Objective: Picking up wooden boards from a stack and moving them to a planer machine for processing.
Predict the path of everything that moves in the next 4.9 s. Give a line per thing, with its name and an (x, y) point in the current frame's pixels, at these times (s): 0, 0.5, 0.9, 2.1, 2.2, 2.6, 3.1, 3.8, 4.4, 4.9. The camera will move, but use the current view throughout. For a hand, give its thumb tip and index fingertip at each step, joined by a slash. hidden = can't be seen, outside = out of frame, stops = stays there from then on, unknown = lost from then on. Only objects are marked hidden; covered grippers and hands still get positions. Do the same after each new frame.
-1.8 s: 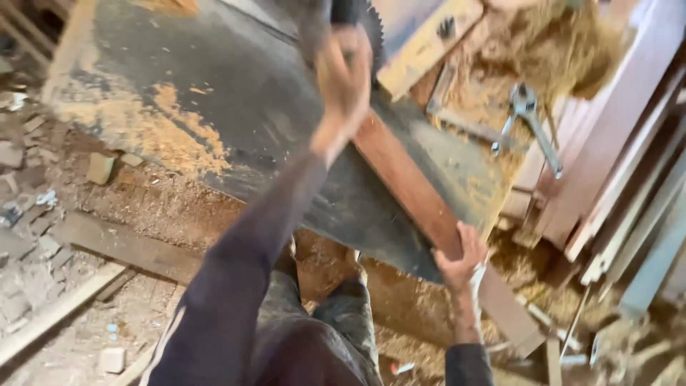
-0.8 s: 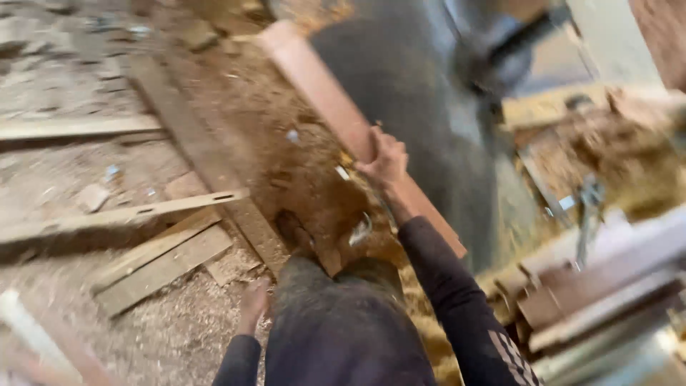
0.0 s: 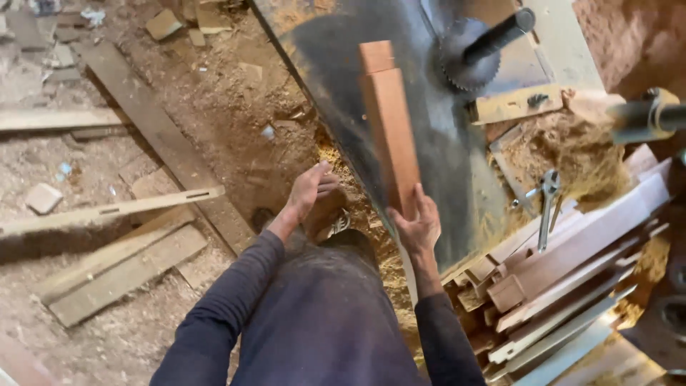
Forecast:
reddish-brown wooden board with tenon ends: (399, 177) (404, 174) (404, 174) (404, 174) (404, 174) (404, 174) (417, 192) (451, 252) (495, 271) (494, 285)
left hand: (331, 164)/(333, 164) (255, 245)/(255, 249) (218, 223)/(215, 224) (261, 241)/(259, 239) (258, 241)/(255, 237) (243, 243)/(241, 244) (294, 224)/(285, 212) (469, 283)/(475, 243) (463, 333)/(451, 331) outside
right hand: (388, 211)/(419, 185) (409, 175)/(443, 162) (218, 254)/(224, 242) (401, 74)/(403, 59) (362, 91)/(370, 86) (221, 178)/(225, 180) (407, 262)/(450, 241) (448, 345)/(480, 327) outside/(490, 370) outside/(488, 347)

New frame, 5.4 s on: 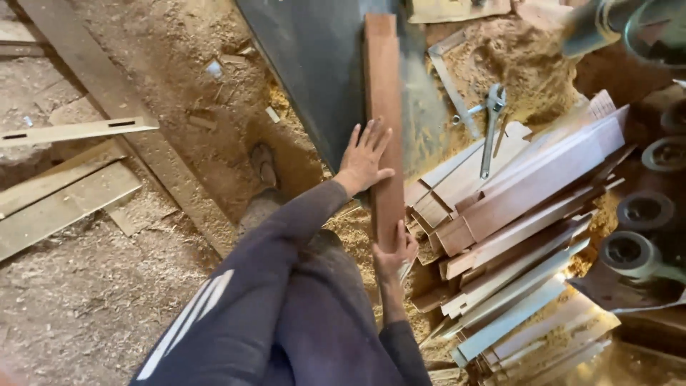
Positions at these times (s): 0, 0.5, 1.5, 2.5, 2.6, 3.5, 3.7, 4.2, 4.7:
reddish-brown wooden board with tenon ends: (386, 155) (391, 129) (390, 108) (342, 138) (343, 154) (385, 133) (387, 119) (385, 109) (362, 107)
left hand: (394, 175)/(389, 132) (400, 145)/(397, 101) (398, 123)/(394, 79) (318, 178)/(354, 135) (309, 196)/(346, 185) (395, 151)/(392, 94) (396, 143)/(392, 85) (392, 132)/(390, 75) (368, 122)/(376, 63)
right hand: (372, 245)/(401, 223) (375, 218)/(405, 195) (372, 198)/(403, 176) (299, 224)/(341, 206) (296, 245)/(338, 223) (389, 217)/(384, 224) (390, 208)/(384, 217) (387, 197)/(387, 212) (349, 191)/(340, 212)

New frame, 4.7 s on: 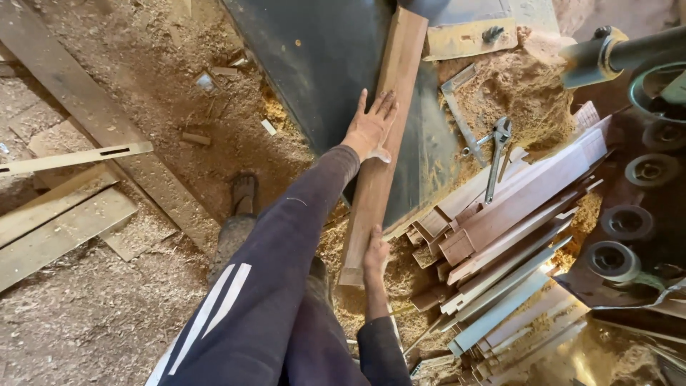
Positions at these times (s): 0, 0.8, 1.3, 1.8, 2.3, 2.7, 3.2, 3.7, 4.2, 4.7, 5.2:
reddish-brown wooden board with tenon ends: (382, 145) (379, 231) (564, 247) (398, 194) (412, 164) (411, 154) (397, 150) (371, 163) (376, 217) (405, 170) (409, 151)
left hand: (391, 162)/(398, 106) (375, 259)/(395, 260) (579, 324)/(561, 286) (409, 212)/(407, 169) (420, 164)/(419, 116) (420, 155)/(419, 107) (406, 148)/(411, 99) (380, 169)/(393, 116) (386, 243)/(383, 234) (411, 190)/(412, 139) (417, 170)/(416, 117)
right hand: (371, 227)/(361, 244) (388, 324)/(359, 331) (466, 327)/(449, 312) (412, 269)/(408, 265) (425, 250)/(407, 262) (422, 242)/(405, 256) (398, 238)/(381, 246) (359, 255)/(346, 261) (392, 332)/(372, 328) (402, 272)/(398, 273) (411, 251)/(408, 256)

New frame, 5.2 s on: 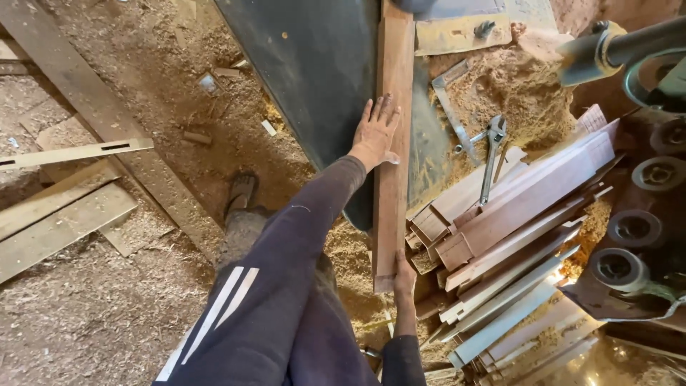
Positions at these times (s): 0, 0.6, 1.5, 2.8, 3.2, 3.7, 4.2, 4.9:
reddish-brown wooden board with tenon ends: (392, 145) (373, 137) (359, 224) (36, 165) outside (0, 160) (2, 157) outside
left hand: (399, 163)/(398, 109) (381, 153)/(388, 98) (378, 225)/(335, 187) (25, 143)/(27, 173) outside outside (9, 137)/(6, 143) outside
right hand: (394, 247)/(394, 253) (358, 233)/(356, 245) (343, 334)/(358, 349) (79, 186)/(104, 175) (18, 151)/(41, 138) (8, 160)/(38, 148) outside/(7, 160) outside

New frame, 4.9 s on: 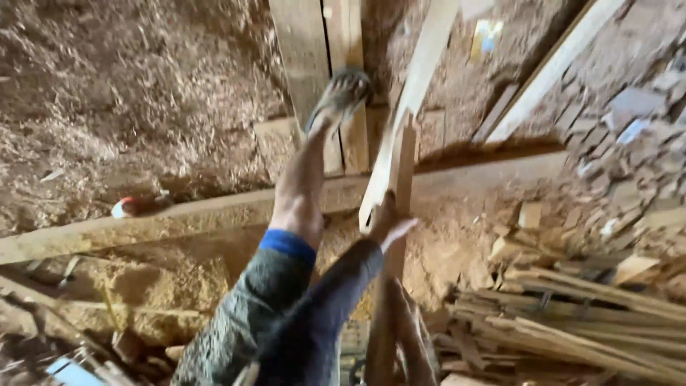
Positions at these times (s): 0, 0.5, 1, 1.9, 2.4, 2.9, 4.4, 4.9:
reddish-brown wooden board with tenon ends: (392, 241) (376, 192) (422, 332) outside outside outside outside outside
left hand: (411, 224)/(399, 202) (382, 226)/(373, 206) (421, 360)/(419, 354) outside outside outside outside outside/(115, 382)
right hand: (395, 287)/(386, 294) (347, 273)/(367, 258) outside/(351, 377) outside outside outside outside outside

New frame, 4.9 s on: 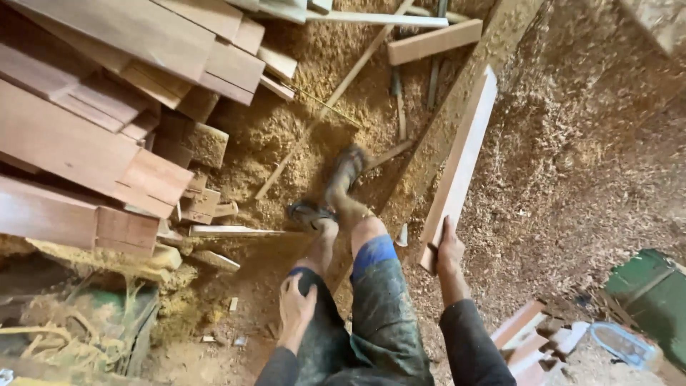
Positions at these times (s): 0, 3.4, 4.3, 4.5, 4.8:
pale grey-green wooden board: hidden (305, 215) outside outside outside
left hand: (314, 291)/(303, 277) (204, 261)/(197, 220) outside outside outside
right hand: (449, 222)/(439, 239) (451, 317)/(453, 265) outside outside outside

